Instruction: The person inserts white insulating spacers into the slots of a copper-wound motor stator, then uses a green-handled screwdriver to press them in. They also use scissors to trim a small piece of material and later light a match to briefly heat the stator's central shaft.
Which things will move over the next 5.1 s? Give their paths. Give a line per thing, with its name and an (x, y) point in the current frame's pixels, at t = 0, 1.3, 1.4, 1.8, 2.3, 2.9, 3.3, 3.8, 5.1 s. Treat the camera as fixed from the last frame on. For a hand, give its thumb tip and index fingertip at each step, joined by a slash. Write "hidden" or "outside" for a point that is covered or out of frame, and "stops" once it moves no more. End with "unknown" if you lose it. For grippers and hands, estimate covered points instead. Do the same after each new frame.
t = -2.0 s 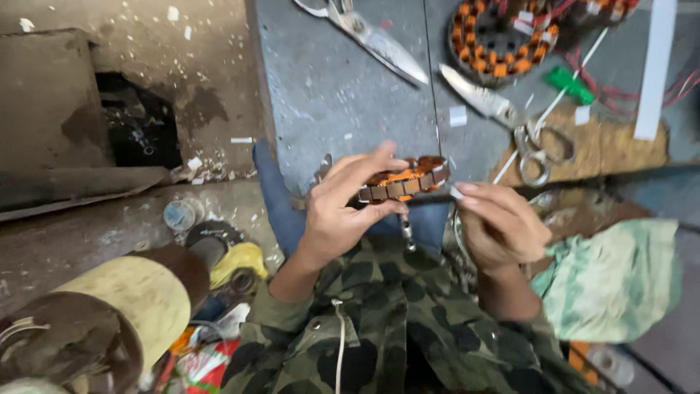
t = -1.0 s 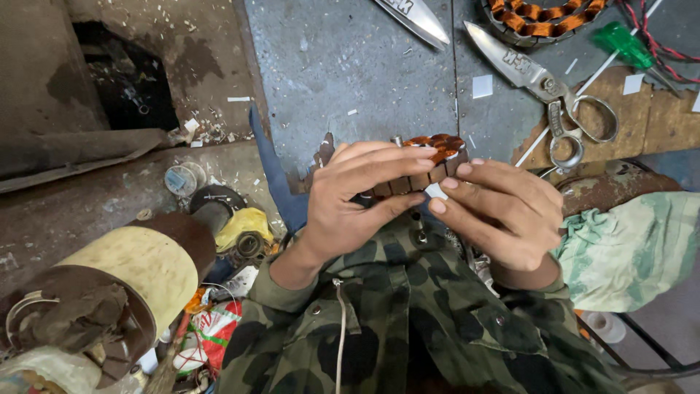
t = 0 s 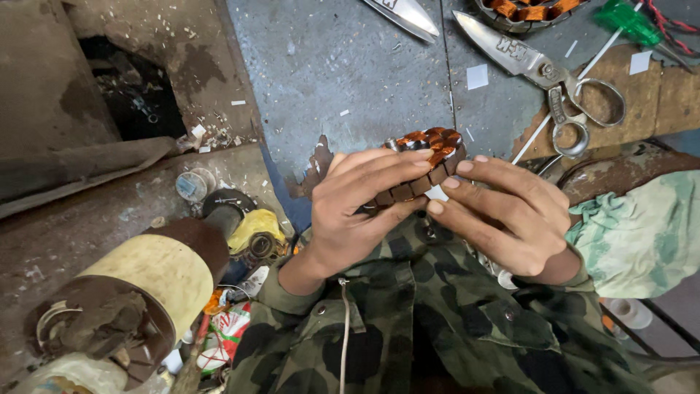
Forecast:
copper-wound stator with steel shaft: (420, 170) (419, 172) (421, 172) (417, 169) (404, 179) (405, 182) (401, 182) (410, 171) outside
small white insulating spacer: (435, 194) (435, 198) (436, 199) (436, 196) (428, 216) (422, 218) (422, 201) hidden hidden
left hand: (421, 199)/(417, 164) (416, 212)/(415, 172) (419, 211)/(415, 172) (413, 210)/(416, 172) (427, 228)/(415, 186) (432, 241)/(415, 200) (422, 229)/(384, 180) (414, 211)/(400, 172) outside
right hand: (439, 205)/(432, 197) (438, 210)/(433, 200) (439, 212)/(433, 198) (450, 212)/(437, 199) (425, 221)/(426, 173) (424, 221)/(428, 187) (421, 214)/(430, 169) (413, 180)/(425, 131) unknown

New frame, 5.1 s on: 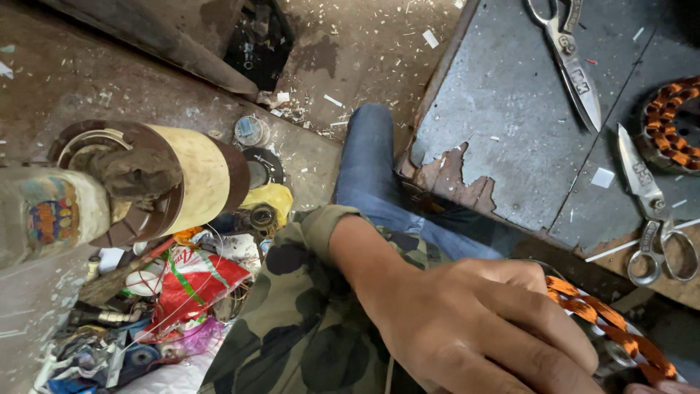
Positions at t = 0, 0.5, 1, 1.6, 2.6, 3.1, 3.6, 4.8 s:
copper-wound stator with steel shaft: (602, 339) (619, 333) (545, 328) (547, 167) (530, 203) (539, 210) (557, 209) (576, 210)
left hand: outside outside/(580, 382) (561, 376)/(615, 342) (544, 184)/(560, 146) (523, 245)/(554, 170) (531, 230)/(556, 186) (546, 229)/(574, 190) (583, 245)/(612, 198)

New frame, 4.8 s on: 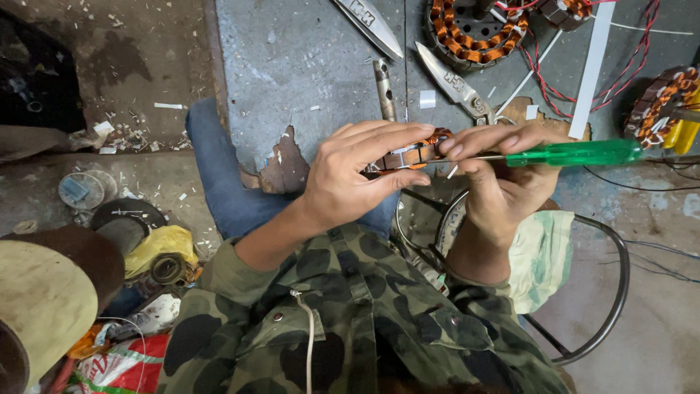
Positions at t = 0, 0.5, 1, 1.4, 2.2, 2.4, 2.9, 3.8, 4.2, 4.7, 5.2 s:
copper-wound stator with steel shaft: (402, 155) (400, 156) (397, 138) (368, 154) (368, 165) (371, 167) (373, 161) (374, 166) (374, 166) (378, 165) (383, 165)
green-handled screwdriver: (536, 156) (530, 208) (486, 136) (522, 166) (486, 193) (469, 244) (552, 130) (503, 91) stops
small white insulating spacer: hidden hidden hidden hidden hidden hidden hidden (494, 365) (398, 188) (398, 185) (402, 183)
left hand: (423, 184)/(423, 131) (421, 173)/(421, 140) (408, 154)/(407, 124) (379, 172)/(372, 141) (380, 188)/(372, 153) (381, 189)/(370, 155) (380, 179)/(374, 148) (383, 193)/(371, 158) (384, 191)/(375, 155) (384, 193)/(379, 158) (390, 192)/(387, 156)
right hand: (464, 150)/(511, 142) (456, 180)/(503, 188) (495, 132)/(481, 139) (479, 162)/(511, 156) (425, 189)/(444, 184) (412, 224)/(416, 218) (516, 131)/(532, 122) (527, 353)/(518, 355) (396, 197)/(409, 194) (401, 197)/(406, 183) (399, 188)/(402, 184)

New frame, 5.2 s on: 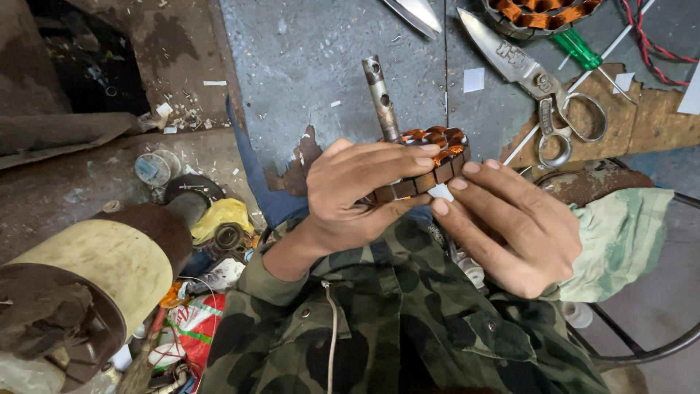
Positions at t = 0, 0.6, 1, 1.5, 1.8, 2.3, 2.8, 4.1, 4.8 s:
copper-wound stator with steel shaft: (418, 170) (418, 170) (418, 171) (408, 174) (402, 182) (403, 186) (398, 154) (382, 162) (382, 163)
small white insulating spacer: (441, 193) (441, 193) (441, 195) (428, 197) (429, 209) hidden hidden hidden hidden
left hand: (428, 198)/(422, 160) (423, 197)/(422, 162) (425, 202)/(424, 165) (427, 219)/(416, 165) (430, 225)/(418, 183) (427, 229)/(417, 196) (400, 185)/(380, 143) (381, 183)/(379, 182) (375, 187)/(383, 192)
right hand: (438, 196)/(439, 196) (446, 205)/(433, 191) (442, 206)/(441, 195) (422, 201)/(449, 148) (428, 212)/(435, 165) (423, 220)/(432, 177) (440, 152)/(453, 150) (424, 171)/(426, 179) (422, 176)/(421, 181)

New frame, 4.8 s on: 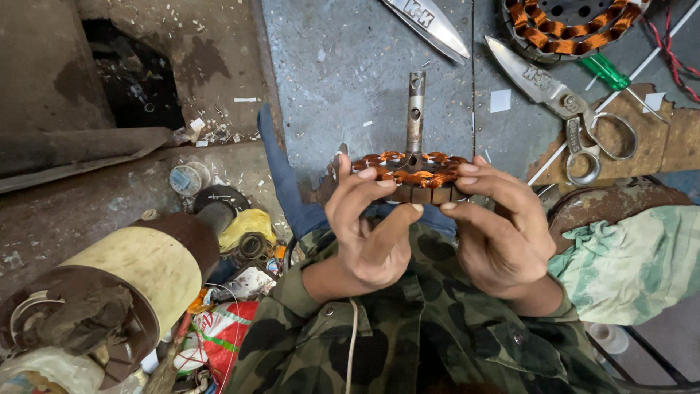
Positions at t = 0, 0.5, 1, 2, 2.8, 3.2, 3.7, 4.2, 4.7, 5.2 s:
copper-wound stator with steel shaft: (413, 181) (409, 179) (413, 165) (437, 166) (433, 163) (427, 157) (437, 169) (438, 172) (411, 137) (404, 135)
green-handled screwdriver: (616, 81) (616, 81) (616, 81) (697, 206) (578, 196) (573, 233) (625, 185) (590, 242) (651, 95) (622, 91)
left hand: (406, 203)/(415, 208) (409, 201)/(412, 206) (405, 179)/(403, 146) (448, 195)/(451, 148) (456, 193)/(456, 137) (450, 179)/(447, 140) (456, 192)/(450, 157) (455, 196)/(447, 162) (413, 138)/(409, 104) (396, 130)/(372, 78)
right hand: (452, 194)/(453, 199) (451, 203)/(443, 197) (641, 108)/(644, 88) (583, 179)/(649, 163) (484, 165)/(537, 163) (474, 166)/(527, 189) (534, 164)/(595, 160) (508, 193)/(536, 211) (630, 118)/(646, 100) (495, 140)/(513, 104)

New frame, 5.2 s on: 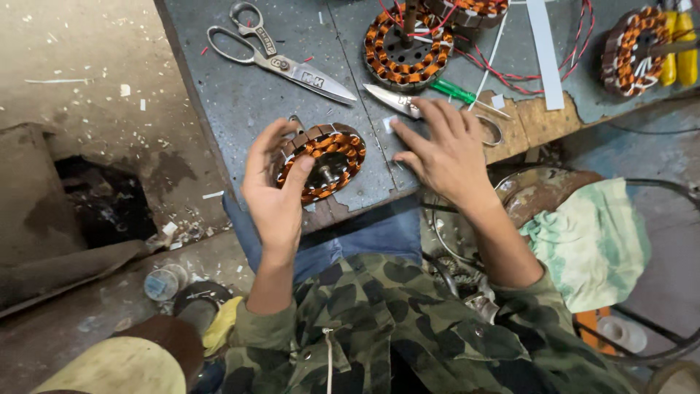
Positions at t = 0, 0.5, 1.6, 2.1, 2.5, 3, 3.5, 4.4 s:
large steel scissors: (424, 111) (443, 117) (413, 223) (415, 216) (428, 216) (423, 214) (454, 138) (433, 123)
white square of insulating paper: (390, 124) (402, 141) (409, 170) (412, 167) (416, 164) (413, 165) (398, 194) (377, 235)
left hand: (312, 158)/(284, 126) (411, 197)/(405, 153) (406, 176)/(396, 147) (411, 174)/(402, 147) (414, 167)/(406, 124) (414, 170)/(405, 132) (411, 219)/(423, 208) (371, 245)/(370, 224)
right hand: (403, 157)/(402, 127) (470, 145)/(458, 114) (398, 279)/(407, 212) (394, 256)/(409, 204) (416, 259)/(424, 195) (403, 246)/(416, 201) (460, 185)/(474, 128) (388, 233)/(387, 227)

